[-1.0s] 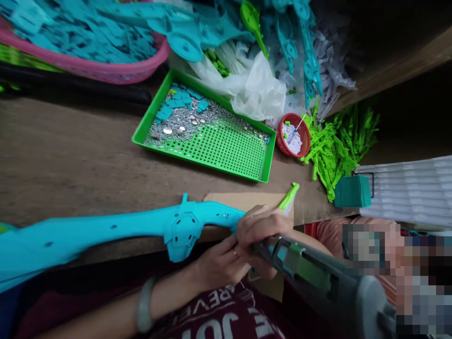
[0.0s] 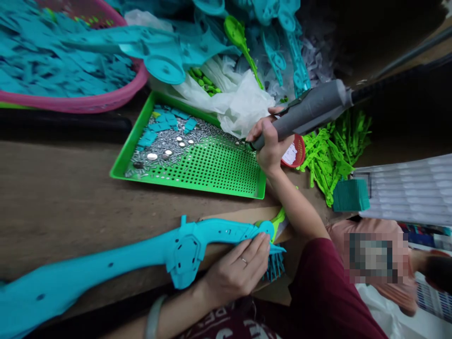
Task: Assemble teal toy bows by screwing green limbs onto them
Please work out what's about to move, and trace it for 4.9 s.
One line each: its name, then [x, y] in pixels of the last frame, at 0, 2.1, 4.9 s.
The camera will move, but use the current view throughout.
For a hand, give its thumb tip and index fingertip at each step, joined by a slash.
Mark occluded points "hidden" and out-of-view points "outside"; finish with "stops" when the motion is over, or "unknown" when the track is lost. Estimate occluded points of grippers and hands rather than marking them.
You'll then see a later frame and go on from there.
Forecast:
teal toy bow with green limbs: [185, 252] [213, 296] [232, 265]
gray electric screwdriver: [304, 115] [369, 198] [352, 268]
right hand: [264, 119]/[268, 111] [331, 207]/[317, 180] [317, 276]/[307, 247]

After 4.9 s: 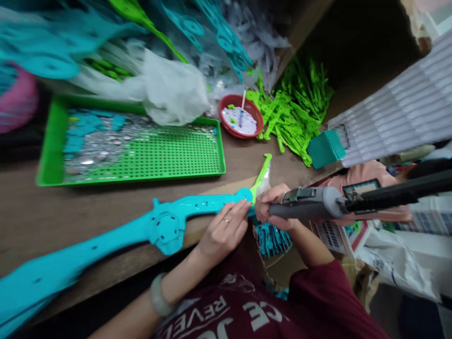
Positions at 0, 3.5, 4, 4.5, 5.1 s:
teal toy bow with green limbs: [167, 229] [72, 249] outside hidden hidden
left hand: [243, 222]/[248, 221] [18, 332]/outside outside outside outside/[68, 324]
right hand: [271, 220]/[267, 202] [43, 242]/[69, 211] unknown

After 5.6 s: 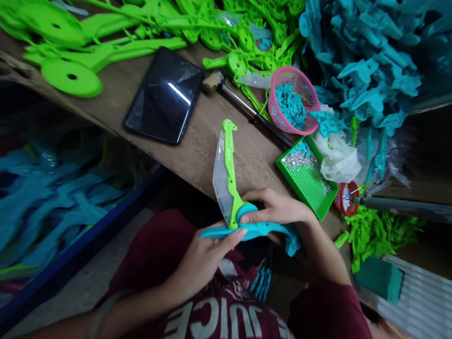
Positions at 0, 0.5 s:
right hand: [238, 221]/[240, 215] [229, 201]/[230, 192]

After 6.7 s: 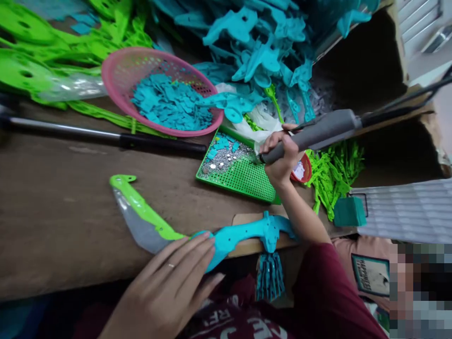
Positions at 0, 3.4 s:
gray electric screwdriver: [311, 135] [342, 162]
right hand: [287, 132]/[283, 125] [343, 184]/[342, 176]

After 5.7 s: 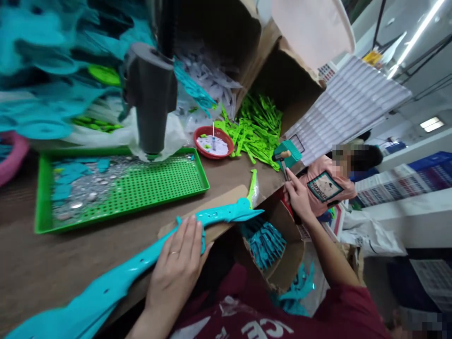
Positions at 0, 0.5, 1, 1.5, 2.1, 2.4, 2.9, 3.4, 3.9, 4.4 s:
teal toy bow with green limbs: [182, 234] [192, 232] [187, 234] [172, 254] [174, 250] [176, 247] [177, 237] [185, 235] stops
small mallet with black grip: [285, 171] [271, 192] [280, 205] hidden outside [126, 254] [251, 176] [251, 171] stops
left hand: [209, 243]/[203, 221] [209, 243]/[209, 221] [208, 245]/[208, 222] [198, 254]/[198, 237] [196, 260]/[197, 240] [201, 258]/[194, 240] [208, 225]/[195, 215] [209, 222]/[198, 214] [211, 225]/[202, 216] [209, 225]/[204, 216]
right hand: [287, 184]/[287, 169] [276, 199]/[270, 189] [284, 222]/[276, 203] unknown

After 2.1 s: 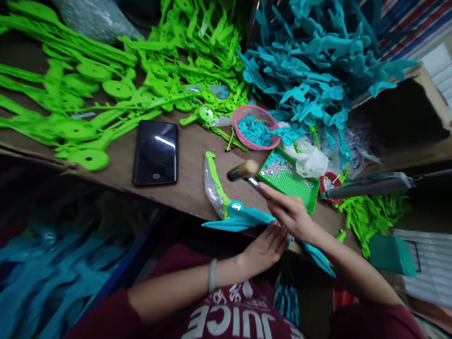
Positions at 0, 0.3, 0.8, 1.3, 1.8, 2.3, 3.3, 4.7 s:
teal toy bow with green limbs: [275, 226] [280, 226] [282, 221] [288, 224] stops
small mallet with black grip: [261, 187] [294, 209] [347, 232] [350, 228] stops
left hand: [281, 246]/[290, 235] [285, 248]/[291, 233] [298, 232]/[295, 218] [301, 232]/[298, 219] [303, 236]/[301, 224] [301, 234]/[301, 225] stops
right hand: [269, 206]/[255, 188] [302, 226]/[291, 208] [349, 220]/[344, 216] [329, 187]/[333, 191] [338, 187]/[336, 189] [361, 220]/[357, 220] [325, 239]/[317, 237] [319, 236]/[314, 237]

